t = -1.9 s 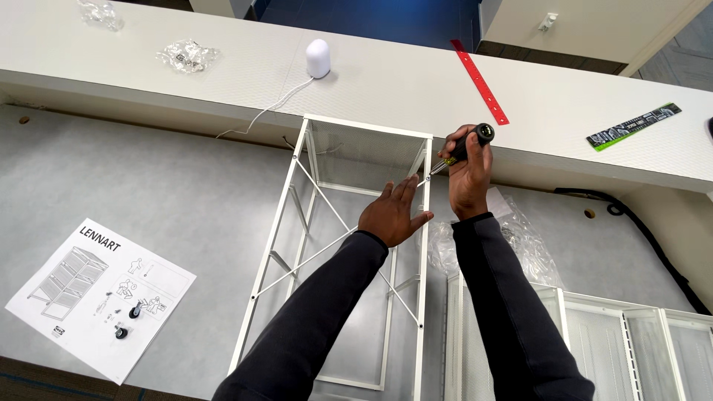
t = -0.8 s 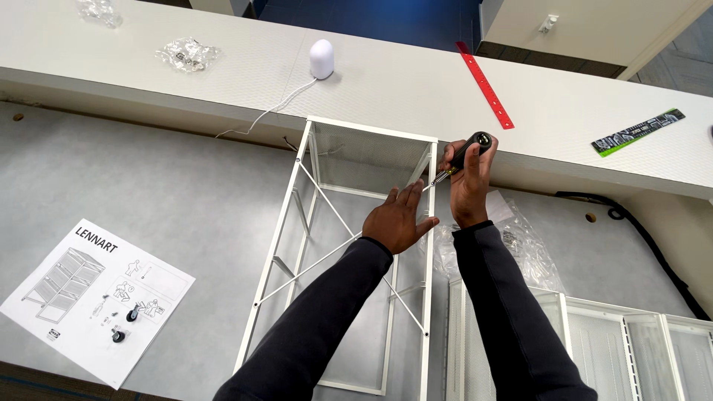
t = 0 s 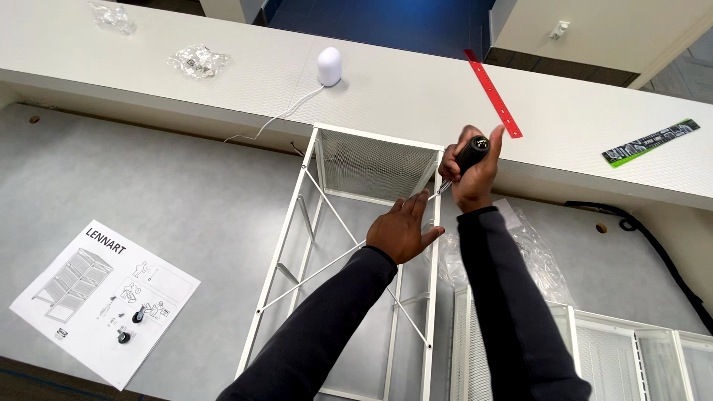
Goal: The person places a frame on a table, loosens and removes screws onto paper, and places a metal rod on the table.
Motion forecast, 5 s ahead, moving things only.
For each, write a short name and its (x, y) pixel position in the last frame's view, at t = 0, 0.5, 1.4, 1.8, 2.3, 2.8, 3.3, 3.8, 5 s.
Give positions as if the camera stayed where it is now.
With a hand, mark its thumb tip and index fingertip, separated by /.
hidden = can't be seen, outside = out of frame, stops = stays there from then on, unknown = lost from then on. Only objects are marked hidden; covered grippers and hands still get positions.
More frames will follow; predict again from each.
left hand: (439, 228)/(423, 197) (437, 229)/(423, 198) (434, 229)/(423, 198) (434, 229)/(423, 201) (432, 231)/(422, 204) (431, 230)/(421, 203) (454, 153)/(478, 132) (454, 151)/(474, 140) (469, 145)/(466, 132)
right hand: (517, 139)/(475, 146) (490, 129)/(471, 129) (514, 113)/(475, 140) (518, 120)/(490, 133) (504, 118)/(477, 141) (457, 121)/(451, 152) (497, 133)/(455, 143) (451, 159)/(461, 140) (439, 162)/(448, 150)

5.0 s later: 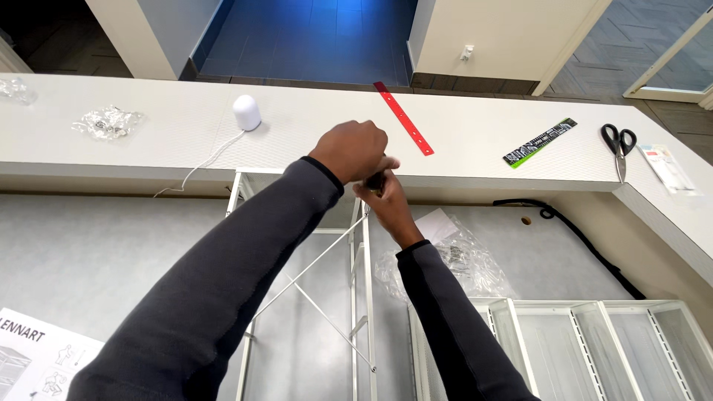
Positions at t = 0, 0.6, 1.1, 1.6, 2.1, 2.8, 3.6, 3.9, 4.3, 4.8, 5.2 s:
black and yellow screwdriver: (374, 184) (378, 180) (371, 180) (374, 181) (374, 180) (365, 197) (377, 260) (387, 288) (372, 307) (310, 300) (218, 212)
left hand: (379, 169)/(374, 158) (354, 204)/(357, 197) (368, 219)/(366, 214) (373, 220)/(364, 208) (374, 214)/(366, 206) (375, 210)/(370, 206) (112, 265)/(121, 261) outside outside (64, 353)/(72, 346) (235, 271)/(240, 259)
right hand: (355, 188)/(363, 176) (372, 170)/(386, 159) (376, 167)/(377, 160) (382, 168)/(371, 162) (367, 170)/(377, 161) (392, 172)/(359, 167) (398, 244)/(391, 242) (395, 264)/(400, 279) (375, 272)/(375, 277) (330, 277)/(325, 276) (211, 194)/(235, 191)

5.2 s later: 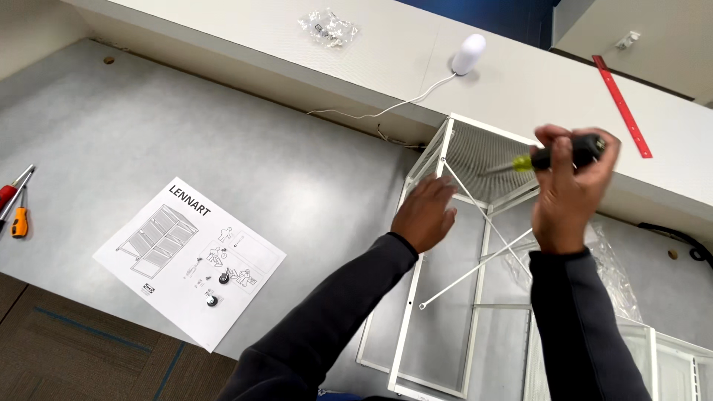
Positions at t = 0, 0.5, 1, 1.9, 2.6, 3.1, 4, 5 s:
black and yellow screwdriver: (544, 159) (481, 134) (477, 134) (477, 130) (463, 137) (476, 133) (472, 129) (475, 113)
left hand: (452, 213)/(457, 203) (451, 222)/(466, 188) (451, 223)/(464, 189) (450, 205)/(465, 186) (492, 122)/(483, 100) (482, 124)/(498, 117) (491, 108)/(478, 90) (465, 118)/(488, 99)
right hand: (559, 140)/(574, 143) (481, 112)/(498, 108) (472, 113)/(488, 107) (472, 109)/(483, 99) (462, 146)/(464, 129) (454, 141)/(465, 130) (446, 133)/(459, 111) (450, 126)/(455, 113)

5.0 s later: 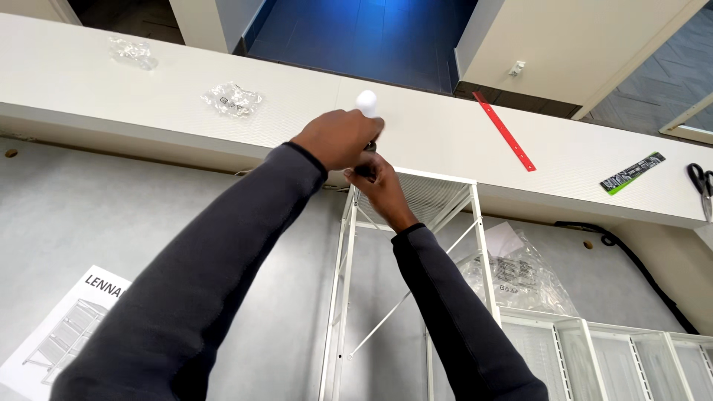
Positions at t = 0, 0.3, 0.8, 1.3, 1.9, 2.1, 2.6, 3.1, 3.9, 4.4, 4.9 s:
black and yellow screwdriver: (367, 159) (366, 165) (364, 167) (375, 170) (389, 180) (403, 184) (436, 225) (439, 321) (464, 379) (477, 396) outside
left hand: (359, 165)/(375, 146) (359, 186)/(347, 159) (361, 209)/(360, 203) (367, 203)/(360, 200) (356, 200)/(358, 198) (358, 203)/(362, 200) (358, 199)/(363, 194) (356, 203)/(363, 203) (349, 201)/(354, 206) (357, 199)/(357, 208) (355, 201)/(354, 202)
right hand: (347, 174)/(351, 161) (353, 168)/(354, 160) (367, 159)/(380, 154) (363, 155)/(383, 153) (403, 155)/(401, 160) (429, 170)/(415, 172) (455, 214)/(455, 221) (484, 307)/(458, 308) (511, 360)/(484, 364) (527, 378)/(498, 380) (530, 392)/(503, 397)

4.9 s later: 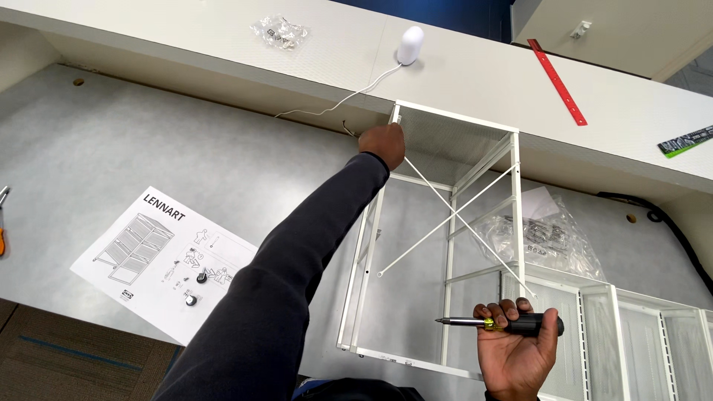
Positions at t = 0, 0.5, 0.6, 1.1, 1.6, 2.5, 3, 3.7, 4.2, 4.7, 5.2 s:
black and yellow screwdriver: (501, 324) (492, 340) (492, 344) (494, 346) (498, 345) (482, 351) (491, 363) (507, 370) (553, 371) (640, 391) (595, 386)
white X-shaped metal rod brace: (455, 214) (455, 214) (455, 214) (455, 214) (455, 214) (455, 214) (455, 214) (471, 224) (558, 236) (711, 271) (436, 221)
left hand: (395, 137)/(393, 139) (393, 141)/(390, 141) (390, 138)/(389, 143) (339, 155)/(337, 168) (210, 269)/(219, 274) (288, 243)/(286, 242) (406, 229)/(411, 211) (463, 230)/(468, 218) (533, 231)/(541, 230) (643, 261)/(645, 255) (427, 222)/(427, 215)
right hand: (554, 309)/(525, 312) (541, 324)/(516, 325) (541, 331)/(517, 330) (542, 334)/(514, 332) (543, 334)/(504, 318) (537, 350)/(496, 329) (550, 364)/(504, 343) (554, 348)/(514, 344) (582, 337)/(553, 330) (656, 358)/(646, 355) (599, 349)/(593, 349)

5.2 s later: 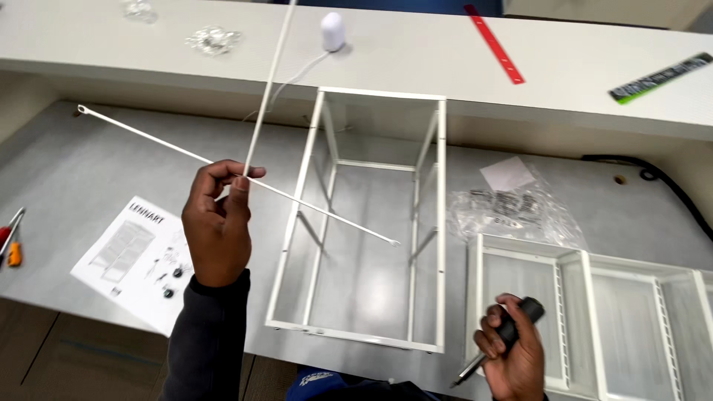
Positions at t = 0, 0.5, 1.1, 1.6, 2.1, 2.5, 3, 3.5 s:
black and yellow screwdriver: (499, 341) (422, 324) (368, 341) (345, 368) (319, 370) (300, 366) (306, 361) (311, 342)
white X-shaped metal rod brace: (245, 176) (170, 202) (204, 194) (209, 189) (207, 181) (183, 172) stops
left hand: (247, 180)/(252, 174) (175, 200)/(180, 203) (216, 194)/(214, 193) (221, 187)/(217, 190) (222, 185)/(221, 186) (271, 209)/(272, 204) (305, 157)/(312, 157) (341, 104)/(339, 102)
right hand: (506, 304)/(499, 304) (420, 303)/(411, 298) (387, 318)/(365, 315) (383, 340)/(359, 336) (367, 347)/(340, 341) (345, 342)/(324, 337) (323, 327)/(333, 327) (320, 305)/(339, 309)

